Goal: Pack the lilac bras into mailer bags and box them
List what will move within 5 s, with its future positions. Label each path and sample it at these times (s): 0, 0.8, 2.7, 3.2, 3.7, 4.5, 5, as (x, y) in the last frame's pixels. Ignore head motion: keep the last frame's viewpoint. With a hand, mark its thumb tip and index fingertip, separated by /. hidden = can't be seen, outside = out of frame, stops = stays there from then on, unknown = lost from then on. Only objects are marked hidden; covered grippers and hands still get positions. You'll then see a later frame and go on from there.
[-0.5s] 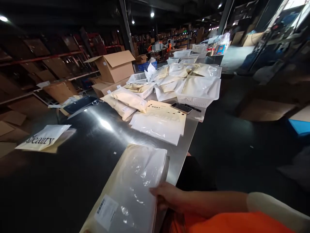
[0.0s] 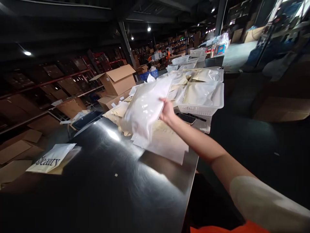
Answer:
white and cream mailer bag with barcode label: (147, 107) hidden (164, 95) stops
white and cream Sbeauty mailer bag: (51, 159) (51, 159) (99, 217) (139, 216) outside (117, 217) outside
right hand: (159, 99)/(152, 95) (135, 180)/(133, 177) (161, 187)/(158, 178) (172, 187)/(162, 198) outside (153, 186)/(156, 176) (153, 211)/(163, 216)

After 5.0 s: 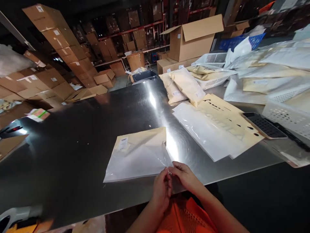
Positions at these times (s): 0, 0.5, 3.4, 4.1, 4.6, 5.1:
white and cream Sbeauty mailer bag: (139, 155) (156, 157) (148, 166) stops
lilac bra: hidden hidden (178, 145) (153, 160) (151, 162) (151, 162)
clear plastic bra insert: hidden hidden (166, 142) (142, 126) (120, 143) hidden
left hand: (166, 166)/(168, 179) (110, 199)/(108, 212) (158, 177)/(160, 171) (142, 178)/(139, 172) (119, 191)/(111, 180) outside
right hand: (169, 166)/(174, 175) (188, 152)/(191, 155) (182, 138)/(186, 134) (165, 143)/(164, 142) (131, 148)/(126, 142) (152, 154)/(144, 148)

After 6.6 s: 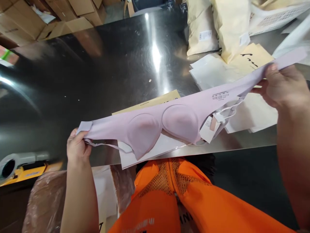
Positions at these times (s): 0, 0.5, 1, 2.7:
lilac bra: (162, 123) (162, 124) (147, 127) (168, 115)
right hand: (268, 63)/(256, 59) (308, 35)/outside (165, 146)/(158, 137) (172, 116)/(165, 117)

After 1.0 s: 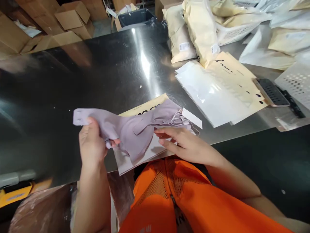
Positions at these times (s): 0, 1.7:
lilac bra: (140, 128) (158, 114)
left hand: (98, 110)/(112, 124) (150, 110)/(141, 105)
right hand: (158, 143)/(152, 136) (162, 115)/(156, 118)

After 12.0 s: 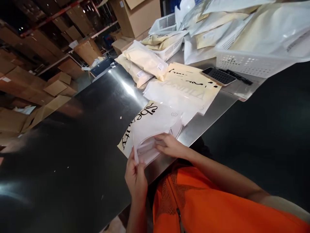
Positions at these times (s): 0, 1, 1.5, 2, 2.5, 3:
white and cream Sbeauty mailer bag: (150, 131) (144, 141) (141, 141) (142, 140) (143, 142) (148, 147)
left hand: (140, 159)/(140, 155) (119, 180)/(120, 185) (153, 167)/(150, 163) unknown
right hand: (153, 145)/(149, 138) (171, 155)/(182, 169) (170, 151)/(177, 160) (167, 157)/(174, 168) (168, 160)/(179, 170) (183, 146)/(199, 154)

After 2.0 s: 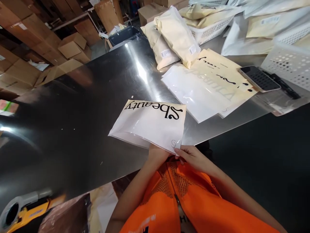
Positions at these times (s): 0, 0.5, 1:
white and cream Sbeauty mailer bag: (151, 124) (152, 126) (156, 132)
right hand: (173, 147)/(176, 159) (174, 150)/(181, 162) (193, 142)/(206, 154)

